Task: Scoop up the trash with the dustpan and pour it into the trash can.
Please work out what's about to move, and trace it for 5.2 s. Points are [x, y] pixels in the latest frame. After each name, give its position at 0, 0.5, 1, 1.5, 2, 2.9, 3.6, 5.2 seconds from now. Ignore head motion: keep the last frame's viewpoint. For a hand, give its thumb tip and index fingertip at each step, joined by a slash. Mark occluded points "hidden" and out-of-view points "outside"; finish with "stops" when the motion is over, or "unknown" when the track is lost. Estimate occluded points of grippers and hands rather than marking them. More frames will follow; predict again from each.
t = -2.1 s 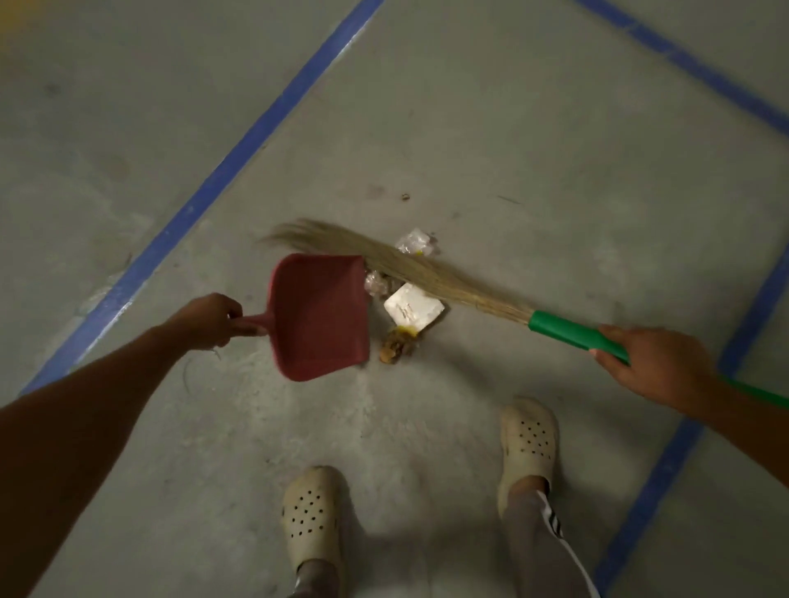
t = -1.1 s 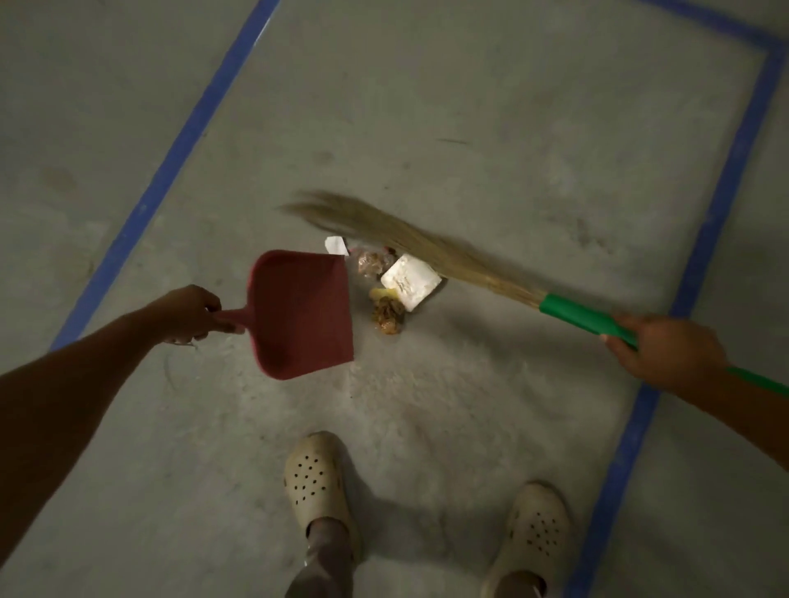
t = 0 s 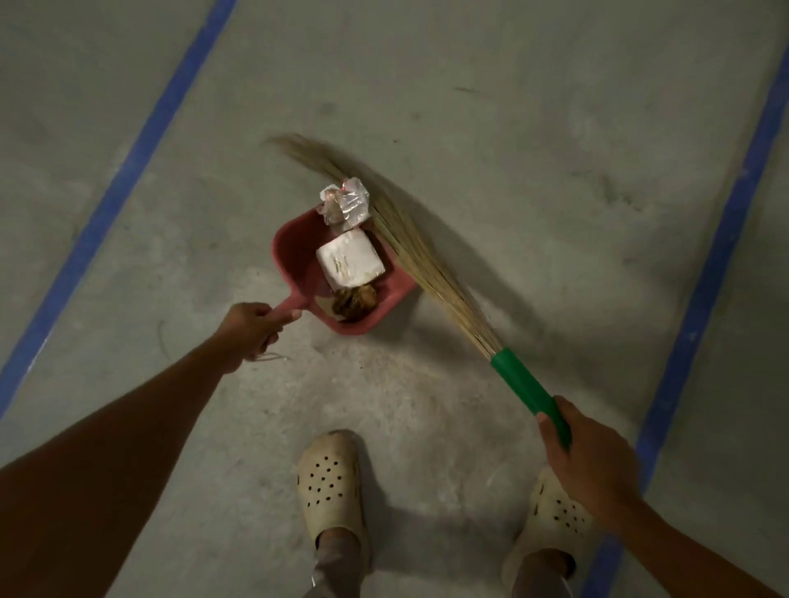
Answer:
red dustpan: [339, 274] [248, 269] [286, 249] [293, 258] [290, 261] hidden hidden hidden
grass broom with green handle: [483, 343] [459, 257] [403, 294] [466, 279] [425, 318] hidden hidden outside
white square block: [350, 259] [271, 268] [291, 255] [291, 274] [294, 279] [788, 148] hidden hidden
brown and yellow crumpled scrap: [355, 301] [287, 300] [323, 278] [320, 300] [332, 307] outside hidden hidden
crumpled brownish plastic ball: [333, 206] [249, 224] [261, 203] [339, 250] [338, 261] outside outside hidden
clear plastic wrapper: [354, 201] [342, 221] [341, 245] [339, 268] [347, 274] hidden hidden hidden
small white paper scrap: [344, 205] [344, 205] [322, 223] [299, 241] [306, 239] outside hidden hidden
left hand: [300, 312]/[282, 331] [210, 310]/[198, 339] [261, 284]/[245, 310] [260, 315]/[246, 340] [270, 320]/[253, 352] unknown
right hand: [544, 414]/[552, 400] [511, 302]/[523, 313] [463, 344]/[471, 350] [521, 328]/[530, 346] [485, 378]/[497, 415] unknown

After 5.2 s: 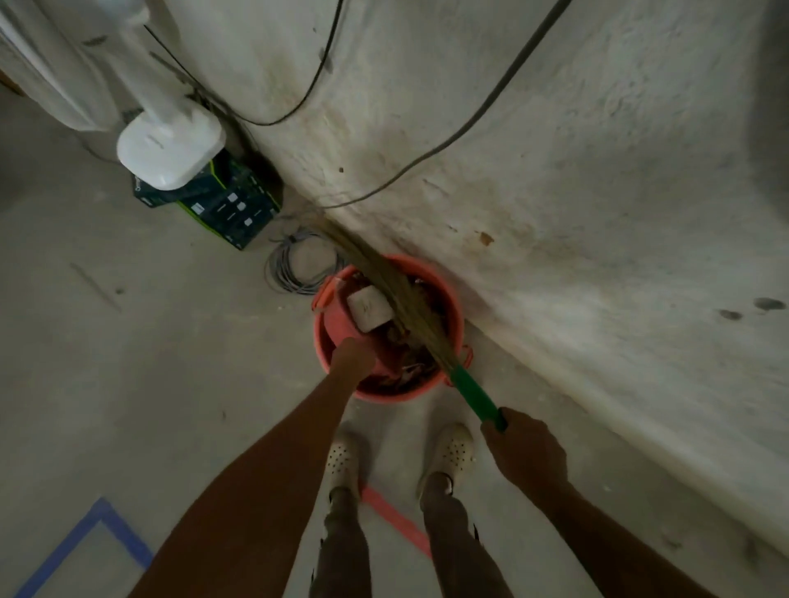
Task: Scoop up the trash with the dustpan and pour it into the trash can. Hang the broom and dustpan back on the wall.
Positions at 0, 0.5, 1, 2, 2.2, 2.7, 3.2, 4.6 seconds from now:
red dustpan: hidden hidden [230, 381] outside hidden hidden hidden hidden
grass broom with green handle: [444, 358] [439, 365] [405, 434] outside outside hidden hidden hidden
right hand: [485, 419]/[493, 430] [465, 438]/[481, 458] [410, 560]/[414, 575] outside unknown

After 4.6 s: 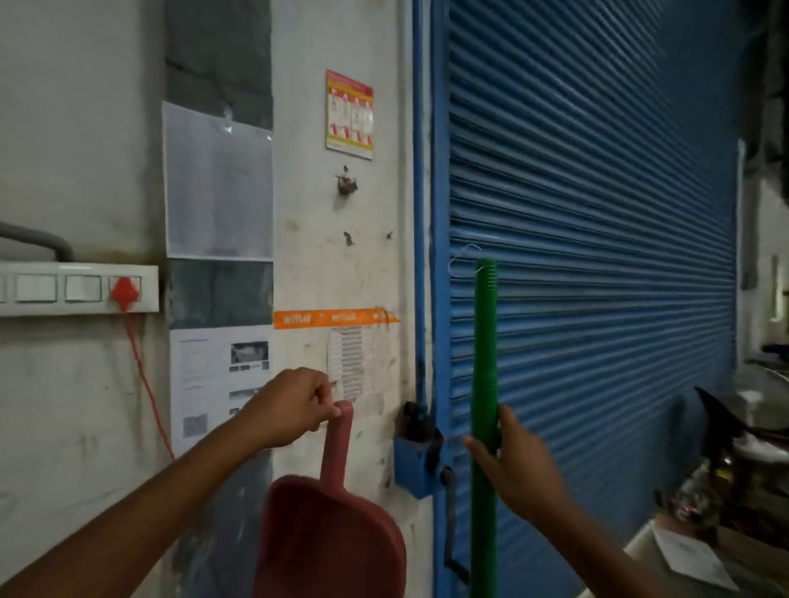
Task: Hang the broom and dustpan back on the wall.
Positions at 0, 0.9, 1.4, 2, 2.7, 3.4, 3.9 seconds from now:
red dustpan: [330, 540] [314, 306] [347, 288] [315, 288] [340, 291] [385, 275] [344, 257]
grass broom with green handle: [485, 432] [381, 266] [368, 258] [360, 273] [364, 257] stops
left hand: [343, 410]/[325, 412] [321, 222]/[319, 229] [329, 211]/[330, 207] [327, 209]/[330, 213] [351, 211]/[342, 213] [354, 164]/[355, 170] [346, 174]/[344, 176]
right hand: [460, 435]/[483, 424] [373, 250]/[383, 252] [360, 247]/[371, 238] [356, 273]/[364, 263] [344, 234]/[340, 235] [366, 196]/[362, 200] [382, 179]/[377, 178]

